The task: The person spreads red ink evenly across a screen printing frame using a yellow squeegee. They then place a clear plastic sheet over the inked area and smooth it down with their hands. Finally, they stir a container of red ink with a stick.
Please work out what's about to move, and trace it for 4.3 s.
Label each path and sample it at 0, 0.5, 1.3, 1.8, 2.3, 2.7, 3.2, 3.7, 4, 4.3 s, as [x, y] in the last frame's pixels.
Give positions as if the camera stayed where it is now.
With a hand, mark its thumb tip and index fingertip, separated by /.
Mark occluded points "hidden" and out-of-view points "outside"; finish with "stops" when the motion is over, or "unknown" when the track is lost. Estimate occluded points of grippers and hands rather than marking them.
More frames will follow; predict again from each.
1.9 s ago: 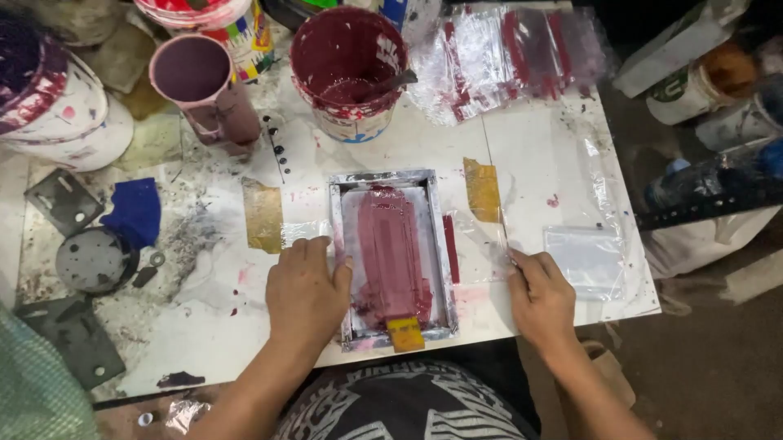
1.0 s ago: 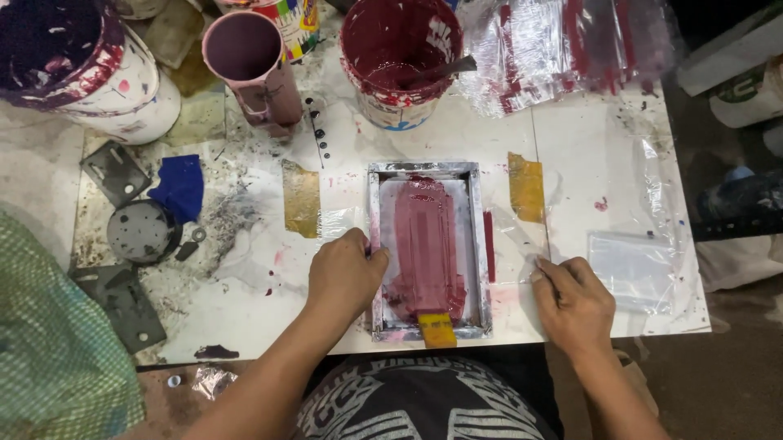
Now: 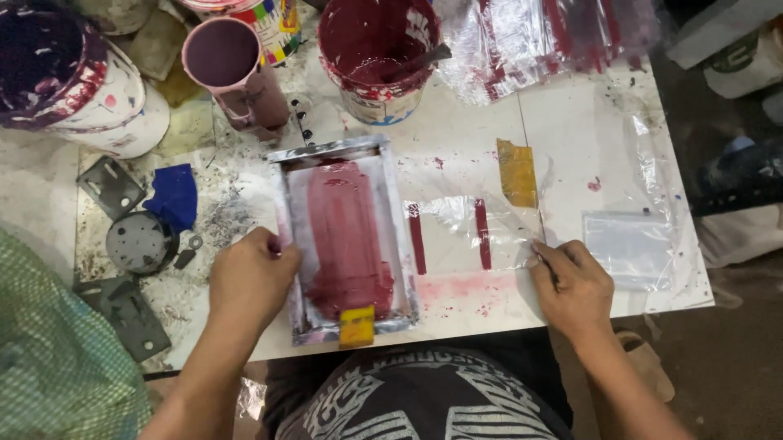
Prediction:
metal screen printing frame: [344, 238] [345, 247] [357, 248] stops
left hand: [293, 254]/[281, 259] [292, 257]/[281, 261] [301, 254]/[291, 260] [307, 255]/[295, 263] [308, 255]/[297, 261] stops
right hand: [534, 255]/[534, 250] [538, 256]/[537, 248] [539, 254]/[549, 229] stops

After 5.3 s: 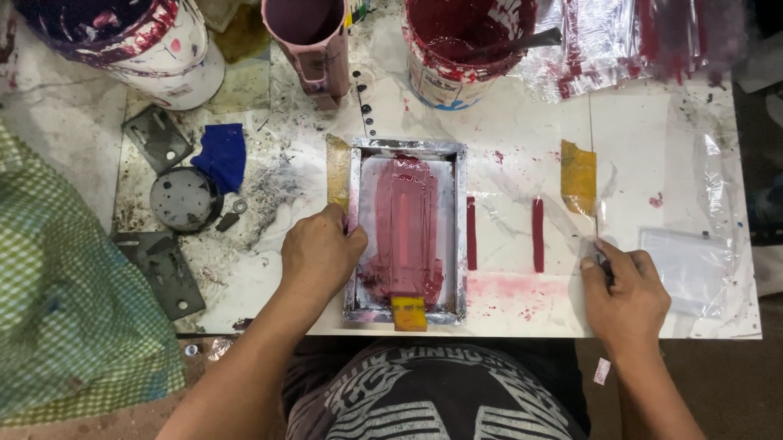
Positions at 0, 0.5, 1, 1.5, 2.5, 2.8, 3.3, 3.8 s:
left hand: [355, 231]/[340, 235] [356, 231]/[340, 238] [356, 232]/[341, 238] [357, 231]/[341, 234] [356, 232]/[342, 237] [358, 231]/[342, 234] [357, 232]/[342, 236] [381, 273]/[354, 215]
right hand: [592, 261]/[602, 240] [592, 261]/[602, 240] [592, 261]/[602, 241] [591, 261]/[601, 241] [591, 262]/[602, 240] [591, 261]/[601, 239] [592, 262]/[601, 241] [578, 287]/[589, 267]

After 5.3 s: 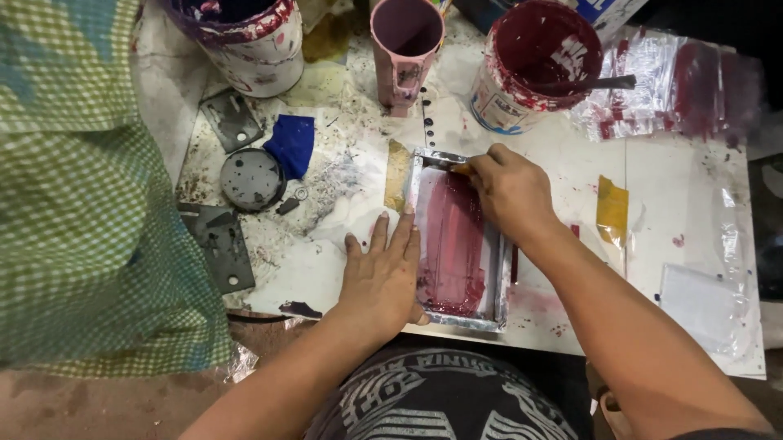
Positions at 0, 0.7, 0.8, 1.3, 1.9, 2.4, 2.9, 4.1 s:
yellow squeegee: [462, 169] [456, 287] [461, 237] [465, 188] [456, 187] [462, 254] [466, 178] [452, 292]
right hand: [473, 173]/[473, 170] [470, 287]/[464, 281] [465, 239]/[464, 235] [478, 195]/[476, 186] [465, 192]/[466, 190] [472, 259]/[468, 253] [471, 183]/[473, 174] [459, 296]/[464, 294]

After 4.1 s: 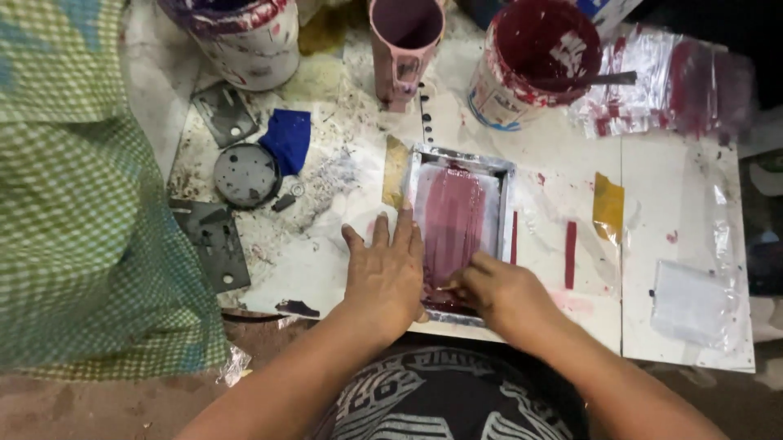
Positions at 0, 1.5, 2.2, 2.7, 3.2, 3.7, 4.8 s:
yellow squeegee: [450, 288] [456, 265] [462, 170] [463, 164] [451, 234] [467, 230] [451, 255]
right hand: [457, 292]/[462, 291] [465, 270]/[467, 267] [468, 176]/[466, 173] [472, 169]/[472, 161] [460, 238]/[461, 237] [475, 239]/[477, 231] [460, 267]/[451, 257]

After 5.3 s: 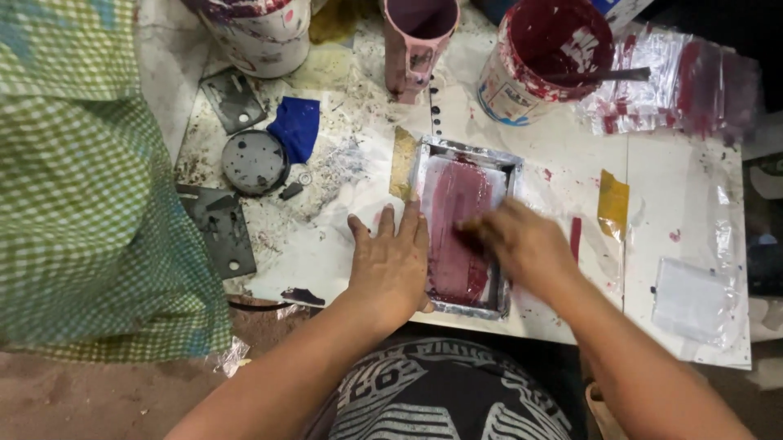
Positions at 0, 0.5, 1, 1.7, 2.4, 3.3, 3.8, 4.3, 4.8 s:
yellow squeegee: [470, 226] [456, 200] [466, 260] [469, 208] [457, 242] [463, 173] [454, 291] [460, 304] [460, 304]
left hand: [426, 311]/[420, 222] [426, 311]/[421, 223] [423, 309]/[420, 223] [427, 311]/[420, 224] [425, 310]/[420, 223] [431, 311]/[421, 216] [431, 310]/[421, 214] [425, 284]/[414, 219] [412, 230]/[388, 215]
right hand: [476, 233]/[479, 226] [465, 203]/[467, 203] [473, 258]/[468, 261] [475, 212]/[475, 205] [471, 251]/[471, 239] [469, 175]/[473, 178] [462, 310]/[459, 303] [548, 309]/[550, 284] [621, 291]/[626, 275]

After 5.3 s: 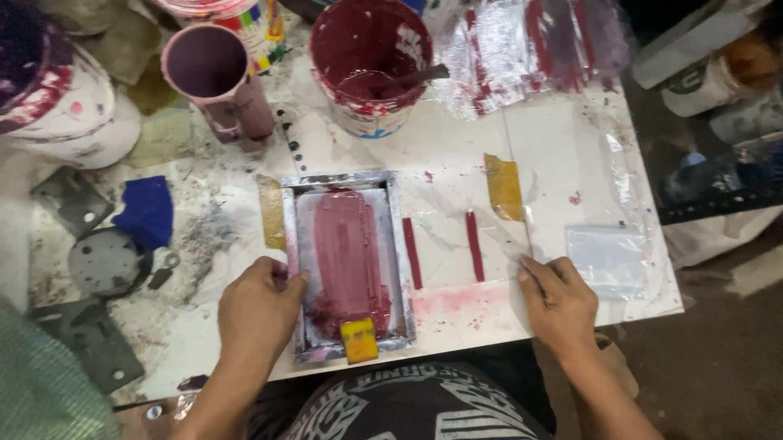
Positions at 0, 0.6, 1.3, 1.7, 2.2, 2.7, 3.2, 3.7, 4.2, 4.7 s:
metal screen printing frame: [349, 266] [351, 265] [161, 266] [154, 248] [174, 249] [165, 256] stops
yellow squeegee: [358, 341] [351, 344] [175, 356] [160, 337] [170, 332] stops
left hand: [302, 276]/[286, 278] [294, 274]/[286, 286] [96, 294]/[85, 313] [78, 271]/[69, 275] [101, 265]/[89, 264] [258, 420]/[250, 420] [304, 394]/[302, 391] [306, 384]/[306, 377] [327, 426]/[318, 410] [338, 346]/[342, 345]
right hand: [523, 272]/[525, 258] [528, 268]/[528, 255] [529, 266]/[531, 255] [532, 265]/[535, 252] [532, 265]/[533, 250] [533, 268]/[533, 251] [536, 270]/[540, 252] stops

